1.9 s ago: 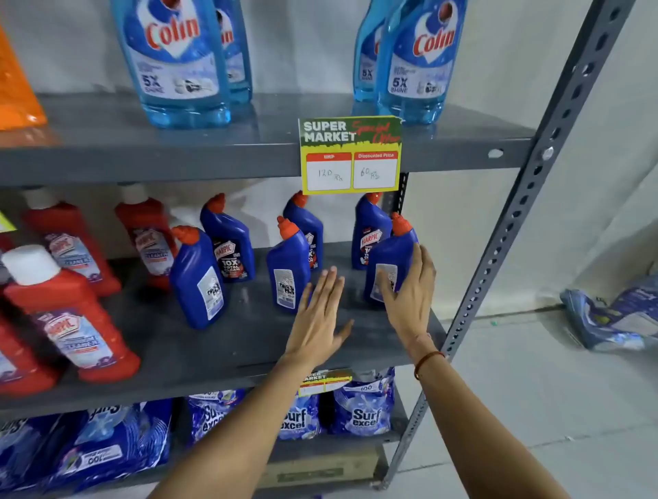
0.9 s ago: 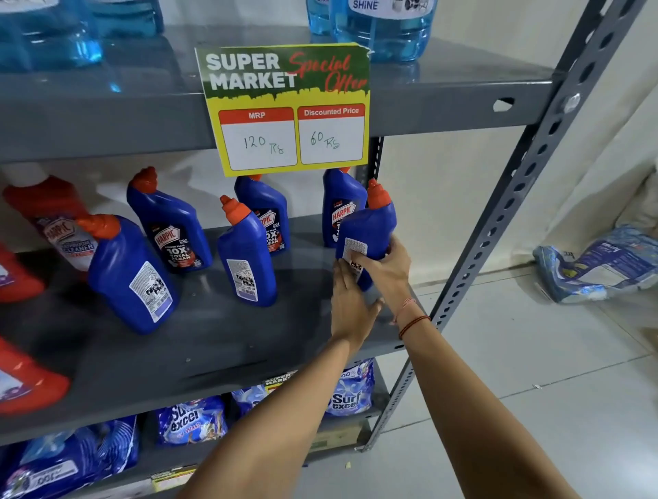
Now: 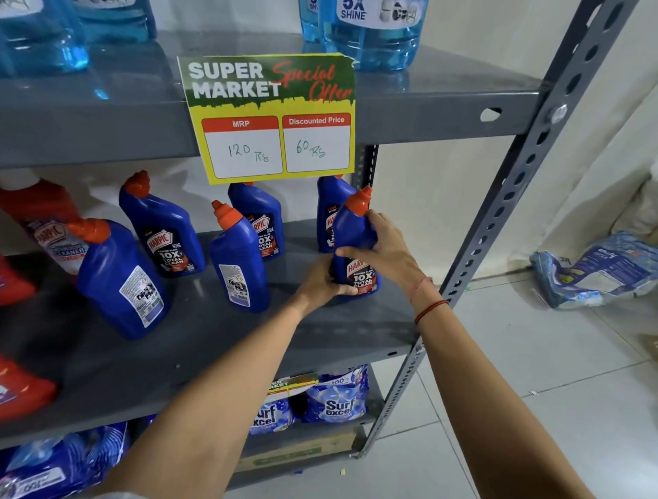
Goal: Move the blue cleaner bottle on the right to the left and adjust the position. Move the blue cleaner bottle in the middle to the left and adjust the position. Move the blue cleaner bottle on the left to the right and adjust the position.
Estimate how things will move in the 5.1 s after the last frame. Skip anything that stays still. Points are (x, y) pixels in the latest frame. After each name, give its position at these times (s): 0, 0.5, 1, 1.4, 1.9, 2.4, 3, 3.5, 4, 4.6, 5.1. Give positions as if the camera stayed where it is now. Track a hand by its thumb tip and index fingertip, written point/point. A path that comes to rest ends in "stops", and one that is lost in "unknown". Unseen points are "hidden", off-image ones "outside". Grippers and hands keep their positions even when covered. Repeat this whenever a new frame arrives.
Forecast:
blue Harpic cleaner bottle: (240, 260) (240, 260) (240, 260) (240, 261) (224, 247) (246, 245) (266, 260) stops
blue Harpic cleaner bottle: (120, 281) (120, 281) (120, 281) (120, 281) (120, 281) (120, 281) (120, 281) (120, 281) (119, 276) (111, 274) (116, 267)
left hand: (358, 292)/(356, 264) (361, 294)/(357, 266) (289, 306)/(282, 292) (274, 311)/(230, 283) (256, 278)/(238, 266) (251, 291)/(249, 258) (254, 304)/(255, 279) (164, 325)/(153, 312) (141, 316)/(121, 310) (168, 327)/(104, 319) (150, 308)/(135, 297)
right hand: (336, 249)/(353, 219) (341, 254)/(363, 222) (312, 278)/(331, 258) (227, 275)/(247, 257) (207, 254)/(235, 252) (266, 277)/(274, 235) (281, 293)/(292, 263) (217, 288)/(220, 276) (112, 304)/(123, 259) (88, 295)/(120, 259) (90, 281)/(127, 247)

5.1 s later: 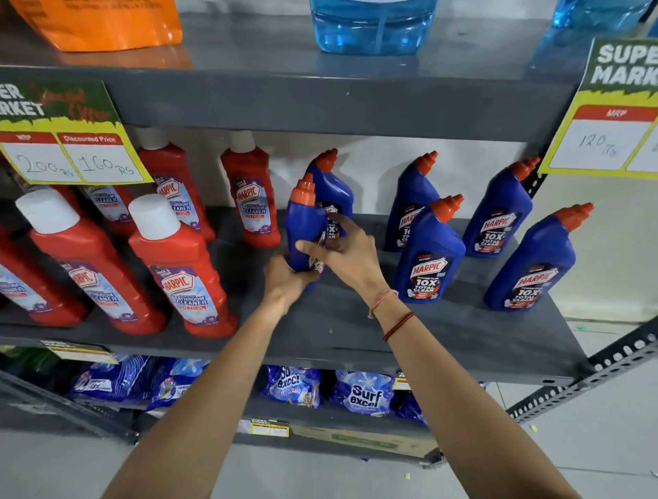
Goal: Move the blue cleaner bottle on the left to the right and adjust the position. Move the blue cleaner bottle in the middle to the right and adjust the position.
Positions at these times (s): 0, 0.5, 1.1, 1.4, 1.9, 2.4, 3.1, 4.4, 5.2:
blue Harpic cleaner bottle: (534, 263) (534, 263) (534, 263) (534, 263) (534, 263) (534, 263) (534, 263) (534, 263) (518, 258)
blue Harpic cleaner bottle: (429, 254) (429, 254) (429, 254) (429, 254) (429, 254) (429, 254) (429, 251) (432, 292) (408, 293)
blue Harpic cleaner bottle: (305, 231) (318, 247) (326, 247) (324, 258) (323, 286) (322, 287) (328, 294) stops
left hand: (319, 273)/(309, 261) (317, 293)/(320, 266) (314, 299)/(308, 276) (312, 312)/(305, 286) (310, 337)/(303, 314) (310, 338)/(303, 317) (404, 294)/(390, 274) (413, 345)/(397, 318) (495, 307)/(470, 281)
right hand: (300, 241)/(322, 216) (324, 255)/(339, 233) (333, 290)/(345, 264) (335, 308)/(346, 283) (337, 336)/(347, 314) (337, 338)/(348, 311) (422, 298)/(444, 272) (436, 349)/(450, 318) (512, 306)/(530, 277)

